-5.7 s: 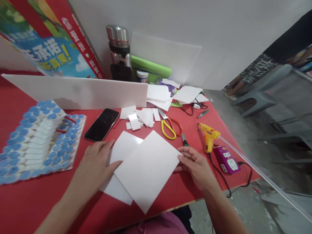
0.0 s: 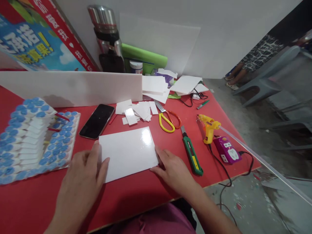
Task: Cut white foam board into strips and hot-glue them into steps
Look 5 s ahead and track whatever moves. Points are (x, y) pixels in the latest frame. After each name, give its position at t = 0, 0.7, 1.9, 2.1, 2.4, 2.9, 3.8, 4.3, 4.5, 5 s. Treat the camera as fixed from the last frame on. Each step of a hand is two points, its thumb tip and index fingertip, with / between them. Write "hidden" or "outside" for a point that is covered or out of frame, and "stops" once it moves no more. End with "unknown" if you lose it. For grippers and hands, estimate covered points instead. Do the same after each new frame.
left hand: (108, 160)/(99, 142) (121, 162)/(118, 141) (123, 167)/(118, 145) (129, 170)/(117, 145) (136, 176)/(116, 144) unknown
right hand: (152, 167)/(153, 148) (152, 165)/(153, 147) (158, 164)/(156, 140) (159, 163)/(157, 145) (160, 162)/(159, 146) (166, 162)/(157, 152) (168, 159)/(157, 149) (167, 162)/(156, 153) (158, 163)/(149, 153) (155, 162)/(147, 153)

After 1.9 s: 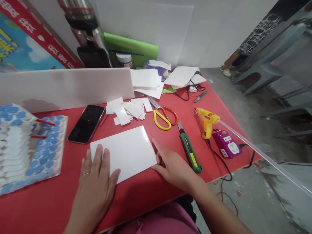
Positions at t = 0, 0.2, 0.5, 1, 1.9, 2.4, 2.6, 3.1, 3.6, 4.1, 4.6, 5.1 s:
green utility knife: (190, 150) (190, 150) (190, 150) (190, 150) (190, 150) (190, 150) (190, 150) (190, 150) (184, 139) (189, 156) (152, 135) (151, 134)
left hand: (116, 171)/(108, 149) (123, 174)/(108, 149) (131, 180)/(107, 148) unknown
right hand: (154, 165)/(151, 140) (155, 164)/(153, 145) (156, 163)/(155, 146) (163, 162)/(153, 152) (164, 159)/(153, 149) (163, 163)/(151, 154) (154, 165)/(143, 155) (151, 164)/(142, 155) (179, 142)/(184, 132) (183, 153)/(180, 154) (150, 138)/(151, 141) (149, 137)/(149, 134)

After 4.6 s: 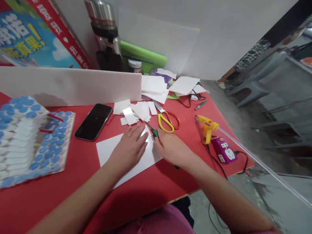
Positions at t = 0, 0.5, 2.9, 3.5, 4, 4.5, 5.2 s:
green utility knife: (157, 136) (155, 135) (169, 163) (173, 171) (179, 177) (184, 144) (191, 153)
thin white foam strip: hidden hidden hidden hidden (156, 142) (156, 142) (211, 204)
left hand: (145, 143)/(149, 135) (146, 143)/(149, 135) (155, 153)/(149, 134) (156, 153)/(148, 134) (155, 152)/(148, 133) (153, 150)/(148, 133) (152, 149)/(148, 133)
right hand: (156, 139)/(156, 142) (155, 138)/(154, 136) (179, 174)/(171, 160) (185, 185)/(174, 162) (187, 187)/(178, 165) (179, 152)/(181, 141) (237, 203)/(225, 205)

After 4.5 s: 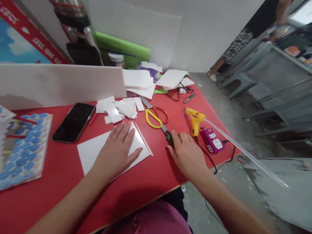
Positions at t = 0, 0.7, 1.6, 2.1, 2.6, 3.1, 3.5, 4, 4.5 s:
white foam board sheet: (114, 150) (114, 150) (119, 153) (109, 144) (120, 144) (123, 158) (125, 158) (124, 162) (98, 175)
white foam board sheet: hidden hidden hidden (109, 138) (119, 139) (140, 152) (152, 159) (152, 125) (158, 121)
green utility knife: (170, 139) (169, 155) stops
thin white foam strip: (144, 139) (200, 195) hidden hidden hidden hidden hidden hidden hidden
left hand: (140, 147)/(134, 131) (138, 147)/(134, 131) (118, 139)/(116, 125) (97, 143)/(91, 126) (106, 148)/(108, 140) (108, 147)/(112, 138) (107, 152)/(111, 142) (94, 169)/(93, 154) (85, 164)/(82, 144)
right hand: (167, 147)/(169, 136) (224, 191)/(213, 194) (137, 168)/(144, 157) (145, 150)/(141, 147) (153, 131)/(154, 150) (145, 135)/(147, 143) (148, 139)/(153, 142) (172, 127)/(176, 137) (178, 121)/(179, 126)

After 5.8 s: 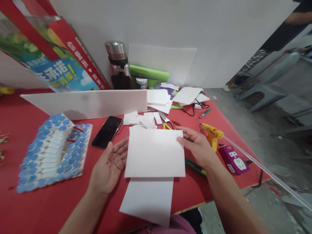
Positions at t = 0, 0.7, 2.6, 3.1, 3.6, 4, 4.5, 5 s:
white foam board sheet: (148, 198) (148, 198) (140, 160) (141, 161) (136, 184) (126, 200) (123, 170) (131, 195)
white foam board sheet: (155, 153) (137, 158) (140, 154) (141, 156) hidden hidden hidden hidden
left hand: (118, 142)/(128, 140) (118, 150)/(115, 144) unknown
right hand: (176, 138)/(175, 129) (177, 159)/(174, 164) (165, 158)/(160, 149) (163, 160)/(159, 155) (158, 180)/(154, 171) (154, 193)/(149, 170) (158, 167)/(164, 170) (153, 188)/(157, 183)

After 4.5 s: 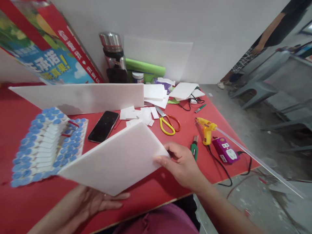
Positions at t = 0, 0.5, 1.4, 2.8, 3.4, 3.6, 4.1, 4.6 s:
white foam board sheet: (119, 159) (129, 186) (139, 162) (139, 157) stops
green utility knife: (194, 150) (194, 150) (194, 150) (194, 150) (194, 150) (202, 152) (203, 155) (166, 143)
left hand: (105, 175)/(120, 167) (107, 176)/(101, 162) (120, 156)/(117, 147) (152, 188)/(156, 145) (150, 169)/(152, 141) (149, 169)/(153, 140) (157, 167)/(153, 142) (157, 155)/(156, 140)
right hand: (154, 157)/(160, 160) (149, 177)/(153, 174) (157, 178)/(155, 155) (152, 179)/(154, 149) (174, 149)/(173, 140) (191, 150)/(197, 155) (198, 164)/(197, 160) (167, 152)/(165, 136)

